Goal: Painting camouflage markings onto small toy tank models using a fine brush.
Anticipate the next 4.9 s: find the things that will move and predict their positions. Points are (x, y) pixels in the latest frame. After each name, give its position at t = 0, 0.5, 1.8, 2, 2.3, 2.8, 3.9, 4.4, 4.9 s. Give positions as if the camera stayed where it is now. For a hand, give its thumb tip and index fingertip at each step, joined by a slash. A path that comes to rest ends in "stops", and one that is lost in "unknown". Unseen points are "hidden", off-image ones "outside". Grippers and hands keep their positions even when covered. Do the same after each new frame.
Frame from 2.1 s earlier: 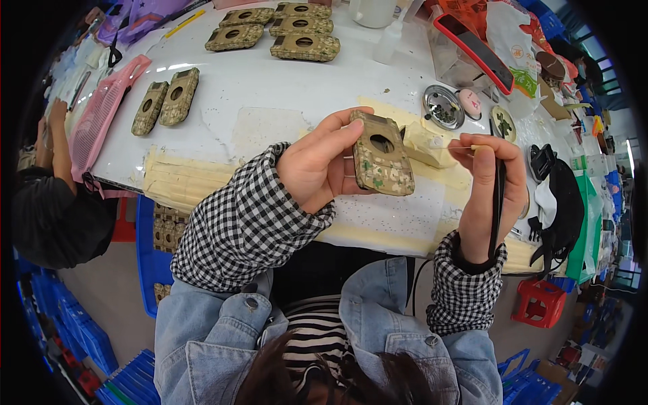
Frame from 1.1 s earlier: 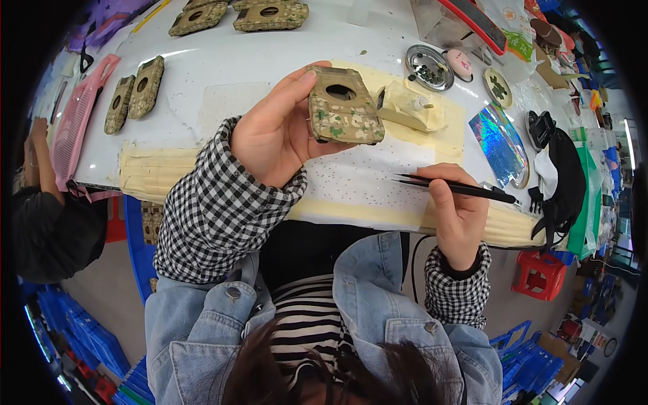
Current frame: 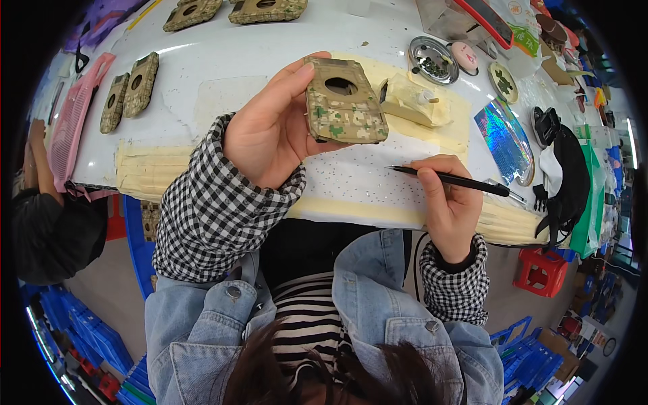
camouflage toy tank hull with green patches: (344, 100) (344, 100) (344, 100) (344, 100) hidden hidden (353, 108) (357, 111) (357, 111)
black tweezers: (451, 179) (452, 178) (452, 176) (452, 176) (452, 177) (452, 176) (471, 155) (465, 152) (460, 149)
right hand: (419, 171)/(418, 166) (420, 171)/(418, 167) (426, 168)/(420, 165) (425, 168)/(419, 166) (426, 168)/(419, 166) (427, 167)/(418, 167) (420, 144)/(413, 119) unknown

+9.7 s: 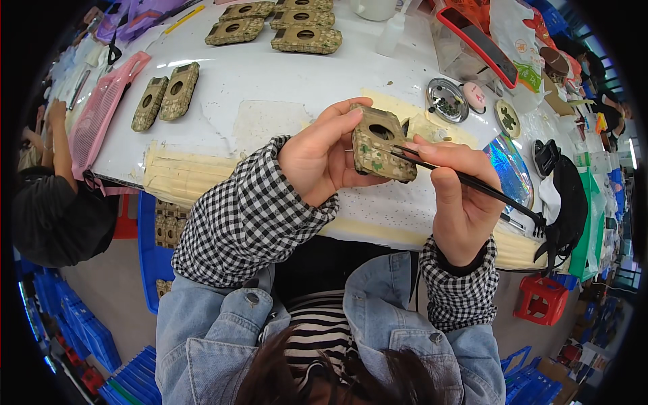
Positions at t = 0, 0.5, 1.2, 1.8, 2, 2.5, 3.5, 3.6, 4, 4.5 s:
camouflage toy tank hull with green patches: (383, 144) (381, 144) (372, 138) (369, 134) (369, 132) (379, 134) (375, 131) stops
black tweezers: (466, 179) (499, 204) (423, 370) (444, 371) (438, 373) (447, 355) (449, 326) (463, 331) (461, 364) (459, 365)
left hand: (352, 105)/(376, 104) (348, 106)/(375, 104) (337, 106)/(370, 100) (335, 104)/(367, 99) (335, 103)/(367, 98) (349, 103)/(368, 100) (343, 102)/(364, 97) stops
right hand: (425, 172)/(423, 152) (477, 225)/(467, 188) outside/(408, 379) outside/(458, 394) outside/(448, 392) outside/(462, 382) (501, 329)/(420, 362) (468, 351)/(385, 360) (426, 390)/(386, 403) (425, 388)/(388, 403)

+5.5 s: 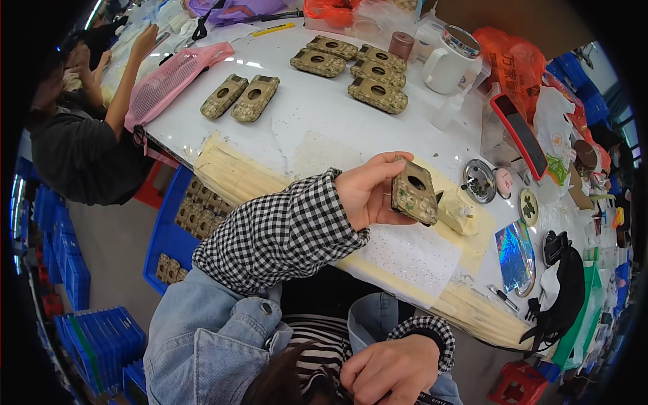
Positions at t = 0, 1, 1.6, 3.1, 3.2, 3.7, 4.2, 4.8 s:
black tweezers: (427, 398) (422, 392) hidden (434, 371) (449, 367) (519, 312) (484, 253) (512, 271)
thin wooden applicator stick: (468, 215) (468, 215) (468, 215) (468, 215) (468, 215) (468, 215) (468, 215) (486, 217)
right hand: outside outside outside outside outside (557, 330)/(521, 301) (475, 225)/(487, 215) (496, 233)/(508, 226)

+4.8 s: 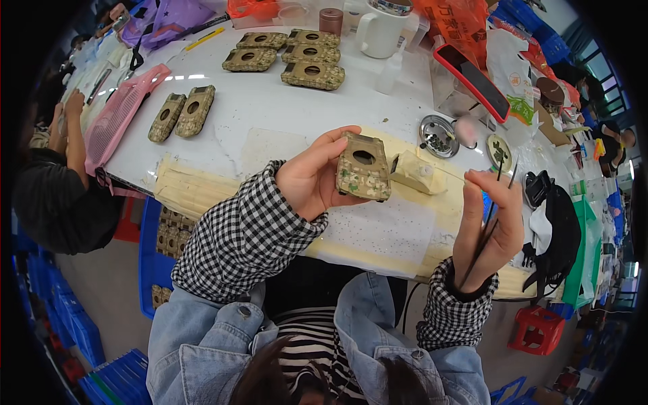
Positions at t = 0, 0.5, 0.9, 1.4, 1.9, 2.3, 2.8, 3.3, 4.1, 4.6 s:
black tweezers: (489, 223) (447, 211) (442, 210) (441, 209) (481, 214) (457, 197) (452, 254) (449, 242) stops
thin wooden applicator stick: (446, 171) (403, 183) (398, 184) (397, 182) (443, 178) (432, 170) stops
left hand: (338, 138)/(363, 131) (347, 145)/(368, 137) (347, 144)/(368, 137) (346, 144)/(367, 137) (343, 144)/(367, 136) (334, 135)/(364, 128) (328, 134)/(360, 128) stops
right hand: (462, 186)/(473, 176) (418, 180)/(420, 173) (412, 180)/(416, 174) (410, 178)/(413, 173) (464, 178)/(467, 178) (443, 170)/(454, 161) (427, 249)/(429, 235) (426, 234)/(422, 231) stops

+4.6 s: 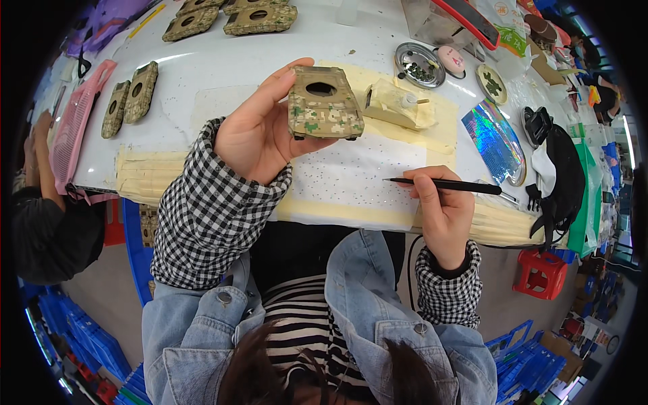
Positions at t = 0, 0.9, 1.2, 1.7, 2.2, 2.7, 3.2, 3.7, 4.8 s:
camouflage toy tank hull with green patches: (328, 107) (336, 117) (344, 126) (344, 122) (354, 156) (348, 150) (346, 151) (345, 151) (344, 166)
black tweezers: (444, 184) (472, 189) (457, 155) (449, 154) (456, 130) (442, 147) (440, 144) (438, 145) (440, 109)
right hand: (416, 177)/(410, 177) (441, 184)/(434, 162) (428, 157)/(410, 132) (425, 151)/(413, 127) (413, 117)/(416, 107) (377, 129)/(395, 111) (377, 126)/(392, 111) (374, 130)/(390, 114) (419, 102)/(398, 115)

